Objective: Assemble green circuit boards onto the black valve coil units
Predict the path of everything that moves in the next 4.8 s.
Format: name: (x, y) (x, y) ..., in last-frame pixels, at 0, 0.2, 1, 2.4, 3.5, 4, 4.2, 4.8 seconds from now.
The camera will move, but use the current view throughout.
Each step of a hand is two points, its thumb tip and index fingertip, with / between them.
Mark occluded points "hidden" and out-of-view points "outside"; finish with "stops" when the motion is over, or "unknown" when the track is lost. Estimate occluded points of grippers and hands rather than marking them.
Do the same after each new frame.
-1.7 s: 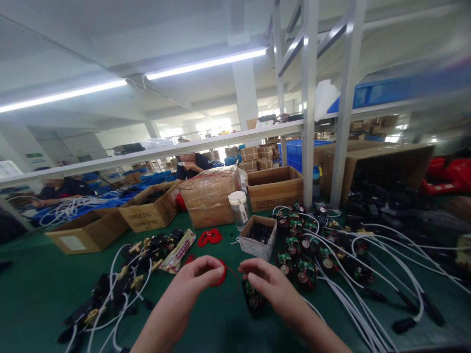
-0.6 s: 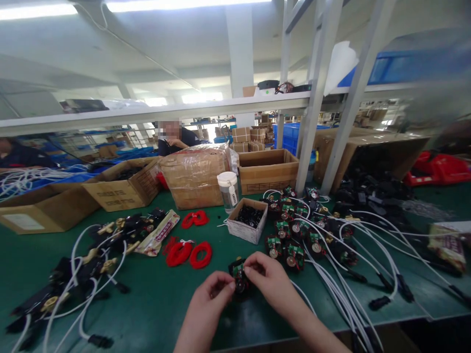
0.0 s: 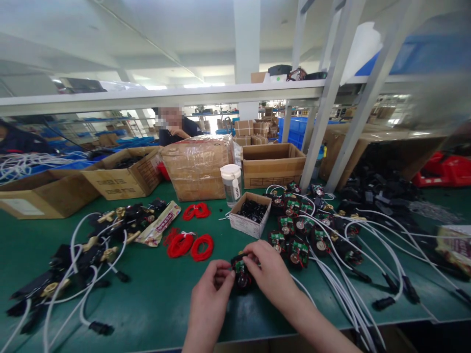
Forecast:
left hand: (236, 271)/(231, 269) (234, 269)/(230, 266) (234, 274)/(235, 272) (231, 261)/(232, 266) stops

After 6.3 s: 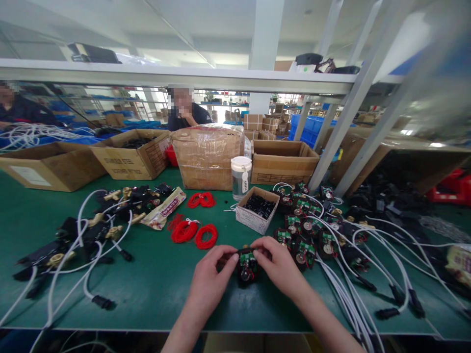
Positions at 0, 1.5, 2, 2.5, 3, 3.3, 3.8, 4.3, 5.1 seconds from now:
left hand: (235, 255)/(239, 255) (236, 256)/(238, 254) (237, 252)/(238, 257) (237, 252)/(238, 258) (237, 253)/(238, 258) (238, 253)/(239, 257) (234, 259)/(238, 254) (233, 267)/(238, 253) (234, 275)/(236, 253)
right hand: (256, 252)/(250, 251) (253, 256)/(248, 252) (248, 251)/(245, 253) (253, 248)/(250, 251) (253, 251)/(251, 252) (255, 252)/(251, 252) (257, 258)/(250, 251) (258, 268)/(249, 251) (259, 280)/(250, 250)

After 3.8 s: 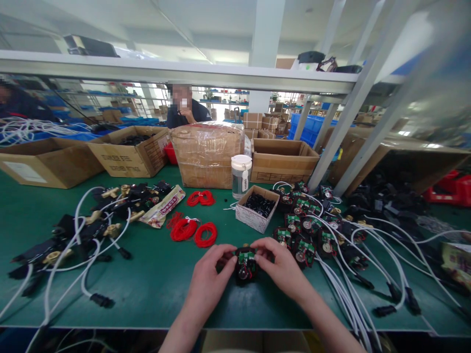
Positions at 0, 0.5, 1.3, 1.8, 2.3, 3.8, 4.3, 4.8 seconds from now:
left hand: (234, 258)/(238, 253) (233, 265)/(238, 252) (234, 274)/(236, 251) (239, 277)/(237, 252) (239, 279)/(236, 252) unknown
right hand: (257, 257)/(250, 249) (258, 266)/(249, 249) (259, 278)/(250, 249) (255, 279)/(251, 247) (257, 280)/(250, 248) (265, 201)/(264, 204) (272, 262)/(268, 263) (270, 268)/(264, 263)

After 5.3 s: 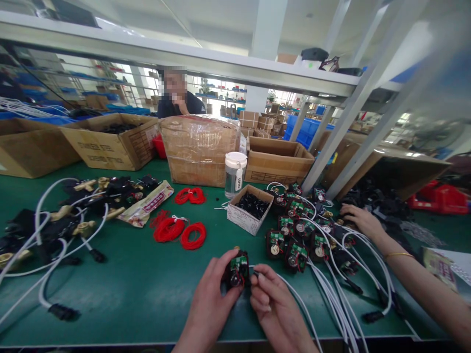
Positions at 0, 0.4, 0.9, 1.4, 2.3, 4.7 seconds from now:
black valve unit with green board and white cable: (238, 271) (238, 271) (238, 270) (237, 270) (235, 270) (297, 221)
small black plastic piece: (255, 274) (260, 271) (248, 277) (244, 274) hidden hidden
left hand: (233, 285)/(237, 253) (233, 285)/(238, 252) (234, 283)/(238, 253) (234, 283)/(238, 253) (234, 283)/(238, 253) (298, 235)/(294, 204)
right hand: (261, 278)/(257, 269) (265, 276)/(261, 274) (249, 276)/(249, 278) (244, 274)/(244, 280) (244, 274)/(242, 276) (344, 273)/(334, 279)

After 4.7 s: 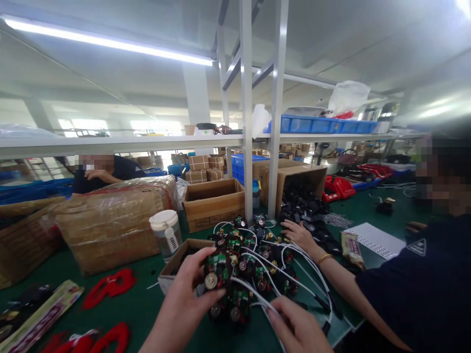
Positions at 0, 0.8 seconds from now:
left hand: (219, 288)/(213, 253) (260, 234)/(259, 219)
right hand: (273, 304)/(272, 315) (291, 277)/(284, 267)

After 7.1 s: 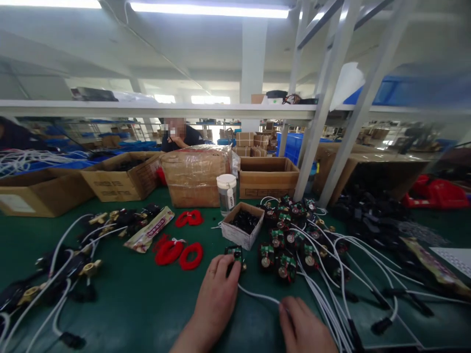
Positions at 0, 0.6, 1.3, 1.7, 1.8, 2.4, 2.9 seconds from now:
black valve unit with green board and white cable: (234, 260) (229, 261) (230, 279) (234, 284) (237, 285) (243, 285) (241, 288)
left hand: (229, 275)/(240, 263) (233, 273)/(231, 264) (229, 290)/(230, 255) (234, 296)/(238, 265) (236, 298)/(240, 267) (238, 299)/(240, 268) (240, 305)/(234, 266)
right hand: (281, 308)/(278, 315) (298, 300)/(297, 307) (296, 293)/(292, 300) (269, 299)/(263, 281) (259, 297)/(252, 273) (255, 291)/(242, 268) (256, 291)/(246, 268)

